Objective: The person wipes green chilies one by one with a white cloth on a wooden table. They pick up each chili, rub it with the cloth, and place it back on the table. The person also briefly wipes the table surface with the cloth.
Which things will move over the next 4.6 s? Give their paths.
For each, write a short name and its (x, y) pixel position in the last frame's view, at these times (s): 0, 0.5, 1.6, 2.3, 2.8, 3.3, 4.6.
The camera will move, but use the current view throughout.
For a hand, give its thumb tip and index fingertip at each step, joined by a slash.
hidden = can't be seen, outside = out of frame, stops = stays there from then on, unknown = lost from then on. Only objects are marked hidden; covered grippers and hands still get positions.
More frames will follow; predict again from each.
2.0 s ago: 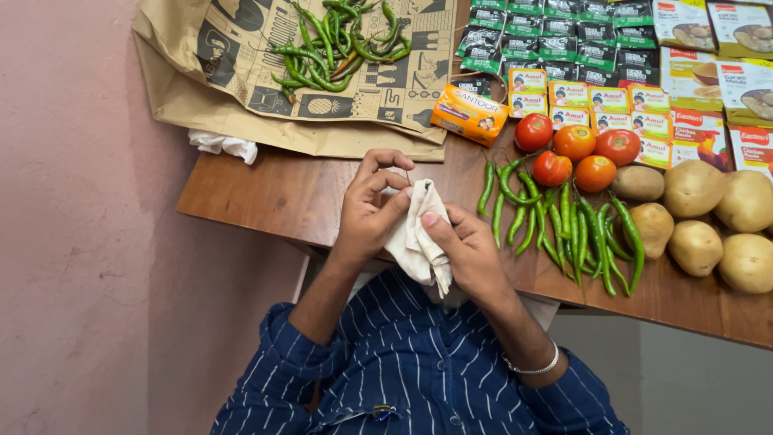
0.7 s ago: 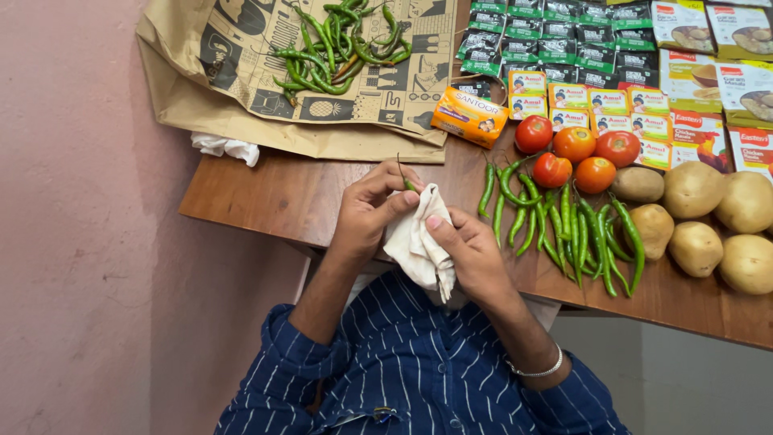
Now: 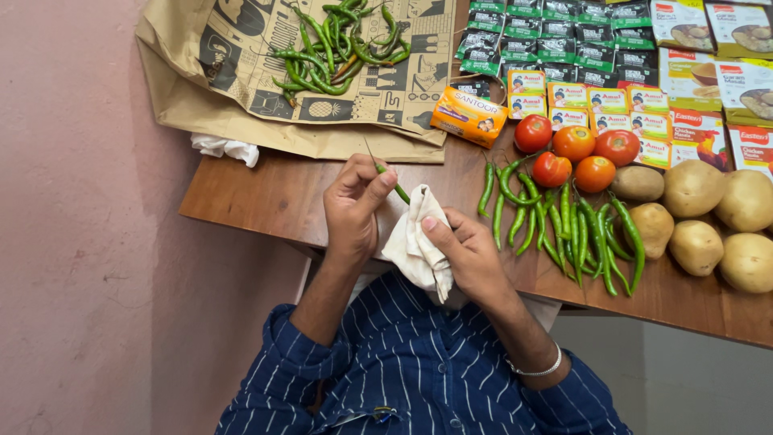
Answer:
white cloth: (417, 242) (439, 221) (422, 239) (423, 243) (422, 242) (426, 242) (424, 248)
green chili: (399, 190) (369, 186) (423, 239) (431, 249) (426, 225) (421, 198) (416, 200)
left hand: (391, 177)/(386, 185) (337, 160)/(348, 162) (424, 208)/(428, 203) (421, 216)/(419, 214) (415, 203)/(411, 200) (416, 203)/(419, 197) (415, 207)/(421, 200)
right hand: (430, 224)/(416, 226) (467, 202)/(449, 200) (439, 220)/(422, 212) (439, 224)/(422, 219) (430, 227)/(418, 219) (437, 224)/(423, 218) (430, 228)/(419, 224)

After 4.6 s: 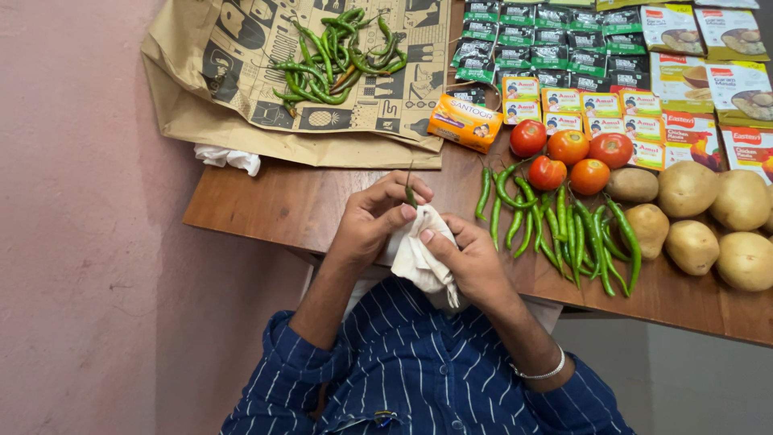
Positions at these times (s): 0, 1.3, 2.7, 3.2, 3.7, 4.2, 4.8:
white cloth: (423, 254) (424, 252) (441, 224) (423, 240) stops
green chili: (414, 207) (400, 203) (420, 225) hidden hidden hidden (418, 207)
left hand: (413, 213)/(419, 206) (396, 193)/(391, 194) (410, 211)/(423, 209) (418, 214)/(428, 196) (420, 217)/(428, 207) (426, 216)/(422, 213) (413, 201)/(411, 199)
right hand: (428, 234)/(418, 230) (429, 236)/(418, 235) (466, 207)/(444, 208) (437, 226)/(421, 216) (438, 226)/(422, 221) stops

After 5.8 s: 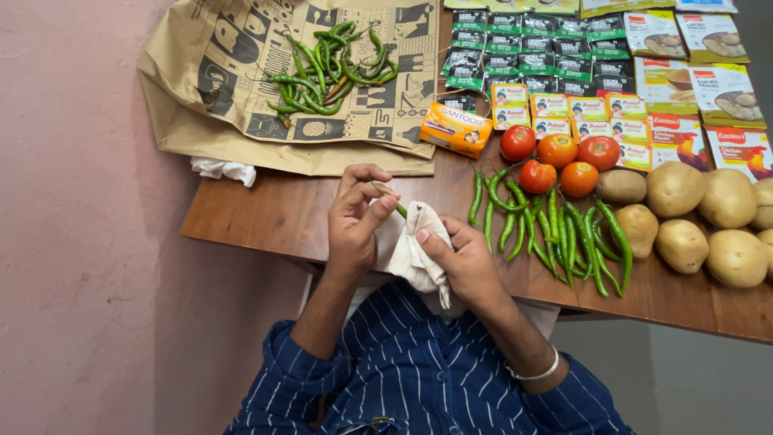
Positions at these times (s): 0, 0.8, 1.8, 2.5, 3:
white cloth: (417, 251) (417, 252) (424, 230) (415, 247) (417, 249)
green chili: (406, 215) (400, 212) (360, 195) hidden hidden
left hand: (394, 203)/(395, 201) (387, 196)/(387, 197) (328, 173)/(337, 176) (410, 215)/(414, 213) (413, 222)/(414, 220)
right hand: (424, 235)/(414, 233) (422, 234)/(413, 234) (448, 211)/(431, 211) (430, 232)/(415, 224) (429, 230)/(416, 227)

